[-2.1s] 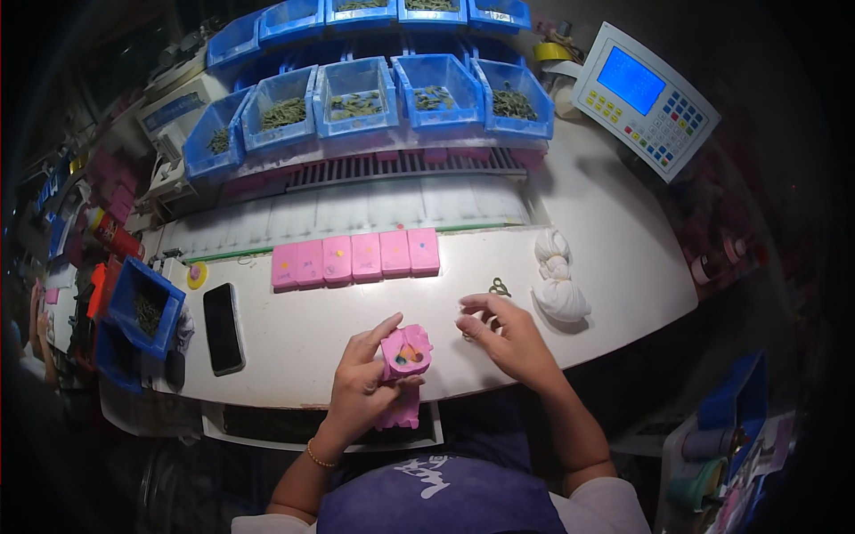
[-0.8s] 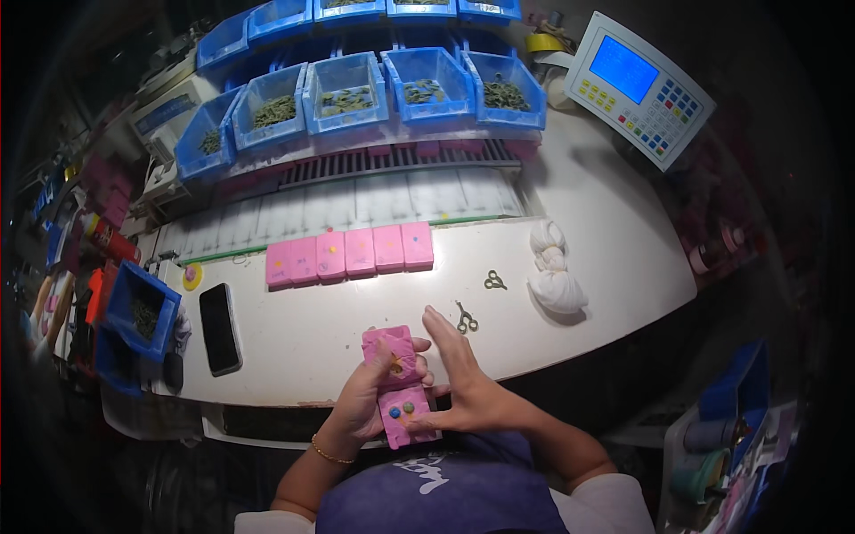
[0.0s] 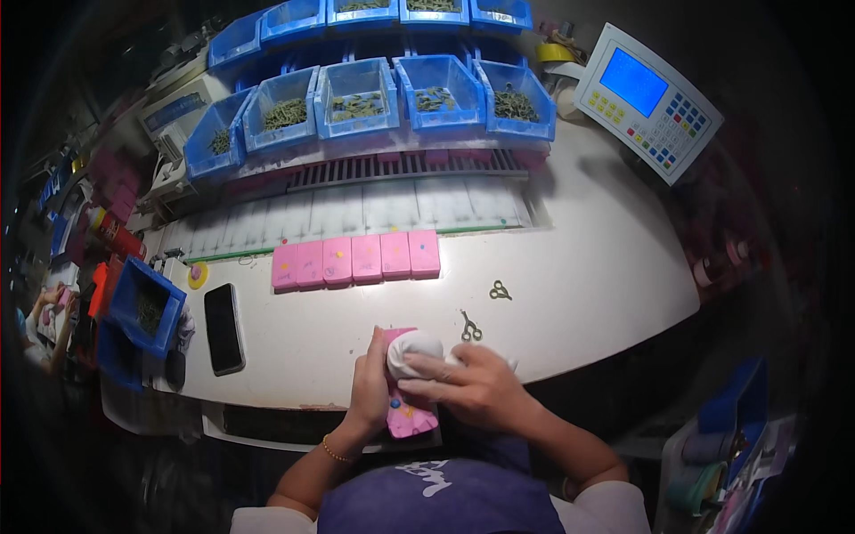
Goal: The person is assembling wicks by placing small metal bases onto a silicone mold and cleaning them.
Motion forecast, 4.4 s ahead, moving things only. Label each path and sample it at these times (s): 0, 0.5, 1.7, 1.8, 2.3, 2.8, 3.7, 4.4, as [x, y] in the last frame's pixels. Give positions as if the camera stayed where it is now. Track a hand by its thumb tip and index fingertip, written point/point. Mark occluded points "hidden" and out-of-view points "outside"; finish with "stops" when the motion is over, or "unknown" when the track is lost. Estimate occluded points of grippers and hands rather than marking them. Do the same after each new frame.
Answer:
pink silicone mold: [406, 394] [392, 378] [271, 305] [282, 325] [305, 350] [369, 368] [399, 363] [419, 373]
white knotted cloth pouch: [430, 358] [441, 349] [560, 324] [559, 317] [567, 339] stops
left hand: [367, 325]/[416, 333] [363, 331]/[414, 345] [263, 261]/[277, 279] [242, 269]/[287, 284] [266, 293]/[316, 308] [325, 311]/[371, 308] [378, 342]/[402, 346] [432, 400]/[431, 359]
right hand: [442, 397]/[414, 374] [448, 388]/[433, 361] [564, 335]/[561, 315] [535, 342]/[534, 322] [342, 431]/[326, 414] [376, 366]/[375, 341] [420, 411]/[407, 388] [441, 384]/[429, 382]

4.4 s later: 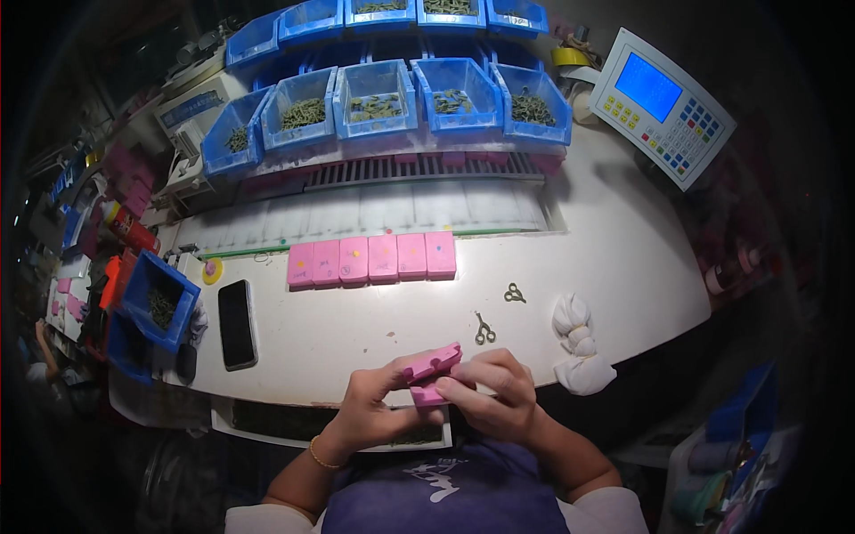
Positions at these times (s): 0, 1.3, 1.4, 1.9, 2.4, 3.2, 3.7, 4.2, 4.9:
pink silicone mold: [432, 374] [373, 352] [361, 336] [340, 198] [266, 216] stops
long scissor-shaped green piece: [484, 330] [475, 340] [472, 335] [489, 321] [449, 340] [458, 354] [455, 351] [451, 355] [440, 368]
left hand: [443, 403]/[442, 361] [377, 375]/[364, 337] [370, 354]/[351, 319] [363, 216]/[336, 198] [451, 363]/[456, 355] [441, 373]/[454, 380] [449, 384]/[443, 379] [425, 411]/[424, 394] [451, 374]/[454, 359]
right hand: [452, 387]/[440, 384] [492, 331]/[485, 325] [491, 336]/[491, 329] [493, 339]/[490, 341] [466, 358]/[456, 363] [463, 362]/[450, 365] [458, 362]/[455, 366] [458, 367]/[464, 355] [524, 305]/[533, 290]

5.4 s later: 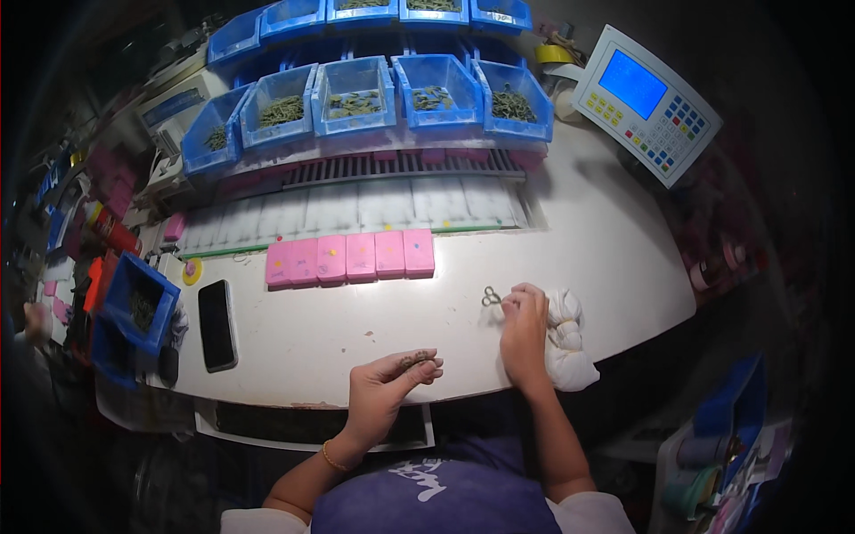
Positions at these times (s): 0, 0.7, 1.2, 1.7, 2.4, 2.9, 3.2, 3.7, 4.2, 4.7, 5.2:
long scissor-shaped green piece: [417, 359] [419, 344] [516, 236] hidden hidden hidden hidden hidden hidden hidden hidden
short scissor-shaped green piece: [492, 298] [431, 350] [519, 233] hidden hidden hidden hidden hidden hidden hidden hidden
pink silicone mold with blue cavity: [418, 251] [418, 251] [418, 251] [418, 251] [418, 251] [415, 362] [412, 372] [433, 353] [420, 361] stops
left hand: [428, 369]/[430, 351] [418, 345]/[438, 335] [434, 371]/[436, 355] [416, 374]/[415, 363] [410, 449]/[422, 435] [373, 408]/[407, 388] [427, 393]/[419, 349] [431, 372]/[427, 330] [427, 379]/[415, 343] [422, 375]/[417, 329] [415, 392]/[410, 344]
right hand: [505, 307]/[509, 303] [441, 359]/[443, 350] [532, 249]/[535, 248] [493, 9]/outside [489, 295]/[484, 245] [413, 391]/[404, 320] [418, 397]/[416, 329] [438, 350]/[419, 338] [427, 378]/[418, 345] [427, 374]/[422, 339] [418, 381]/[421, 351]

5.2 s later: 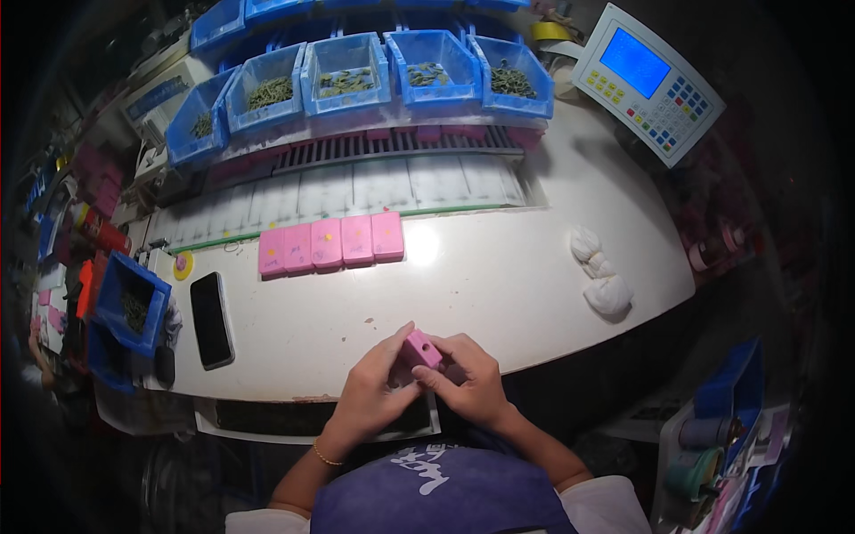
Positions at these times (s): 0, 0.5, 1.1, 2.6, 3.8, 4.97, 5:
white knotted cloth pouch: [601, 272] [601, 272] [601, 272] [601, 272] [601, 272] [583, 256] [573, 260]
pink silicone mold with blue cavity: [422, 351] [421, 362] [419, 365] [432, 357] [417, 359] [395, 349] [394, 350]
left hand: [420, 379]/[413, 330] [427, 380]/[417, 339] [420, 384]/[416, 343] [435, 377]/[419, 339] [385, 312]/[422, 339] [369, 296]/[406, 313] [370, 296]/[406, 312]
right hand: [423, 368]/[425, 337] [441, 362]/[430, 332] [431, 356]/[420, 318] [443, 387]/[445, 325] [443, 352]/[435, 325] [584, 268]/[583, 237] [578, 273]/[576, 242]

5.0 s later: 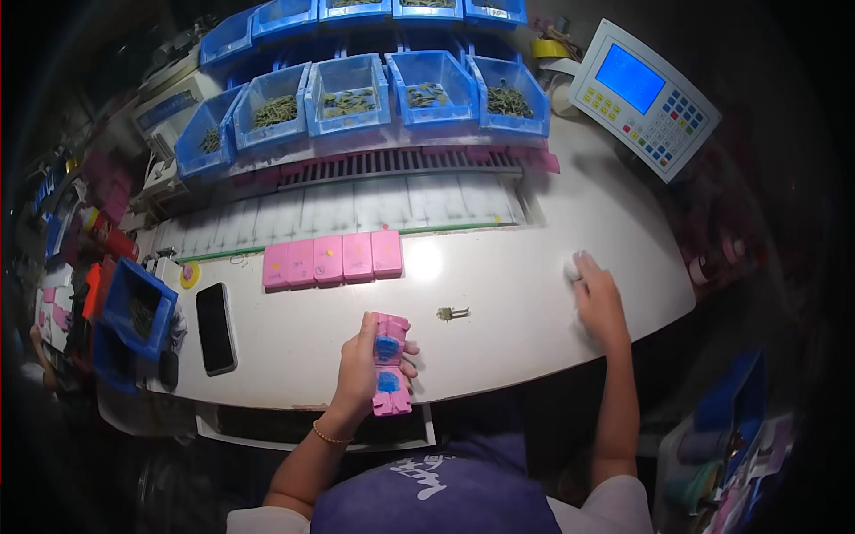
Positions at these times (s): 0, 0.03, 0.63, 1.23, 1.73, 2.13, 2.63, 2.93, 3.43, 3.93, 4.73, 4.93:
white knotted cloth pouch: [576, 272] [566, 277] [422, 356] [538, 329] stops
pink silicone mold with blue cavity: [389, 364] [387, 363] [383, 385] [403, 368] [439, 366] [340, 357] [363, 361] [365, 359] [367, 358] [371, 356] [279, 210] [244, 217]
left hand: [364, 313]/[400, 330] [364, 313]/[400, 329] [361, 336]/[400, 350] [369, 345]/[407, 350] [412, 375]/[405, 362] [329, 362]/[312, 342] [349, 367]/[328, 346] [351, 369]/[332, 346] [354, 368]/[334, 345] [354, 368]/[342, 345] [296, 216]/[274, 199] [336, 270]/[330, 249]
right hand: [576, 284]/[575, 254] [570, 289]/[568, 259] [452, 392]/[414, 360] [433, 389]/[433, 348] [438, 386]/[436, 354] [619, 233]/[628, 224] [667, 143]/[681, 145] [667, 144]/[676, 146] [667, 145]/[678, 147] [674, 135]/[703, 152] [462, 323]/[461, 304] [469, 327]/[477, 308]

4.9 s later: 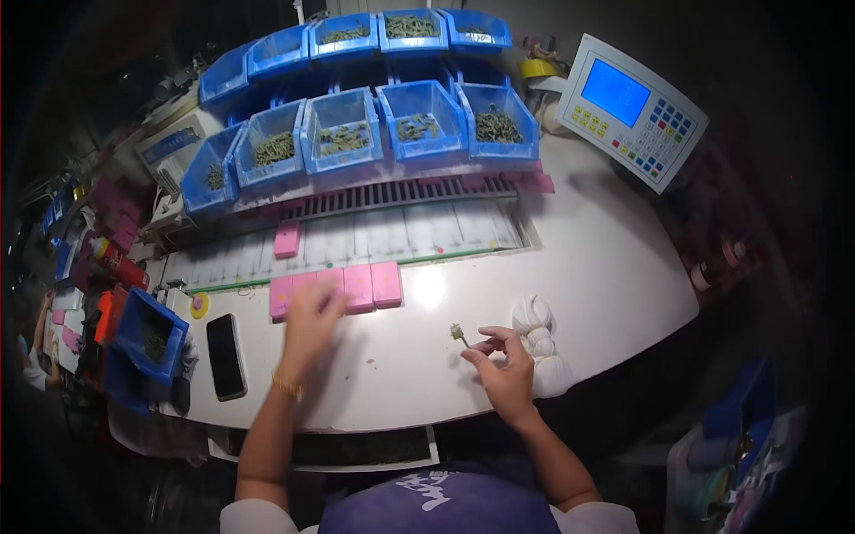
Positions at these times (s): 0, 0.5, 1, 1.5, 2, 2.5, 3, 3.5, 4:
pronged green piece: [458, 334] [411, 372] [437, 381] [439, 384] [438, 382] stops
left hand: [343, 300]/[337, 280] [420, 382]/[429, 376] [424, 395]/[436, 407] [423, 403]/[435, 406] [426, 400]/[432, 406] [427, 394]/[428, 400] [424, 396]/[427, 406] [405, 455]/[398, 450] [424, 397]/[432, 400]
right hand: [472, 353]/[480, 334] [440, 399]/[444, 367] [442, 391]/[441, 368] [440, 391]/[452, 362] [441, 388]/[455, 362] [441, 387]/[455, 365] [440, 389]/[452, 366] [440, 387]/[451, 354] [439, 386]/[452, 352]

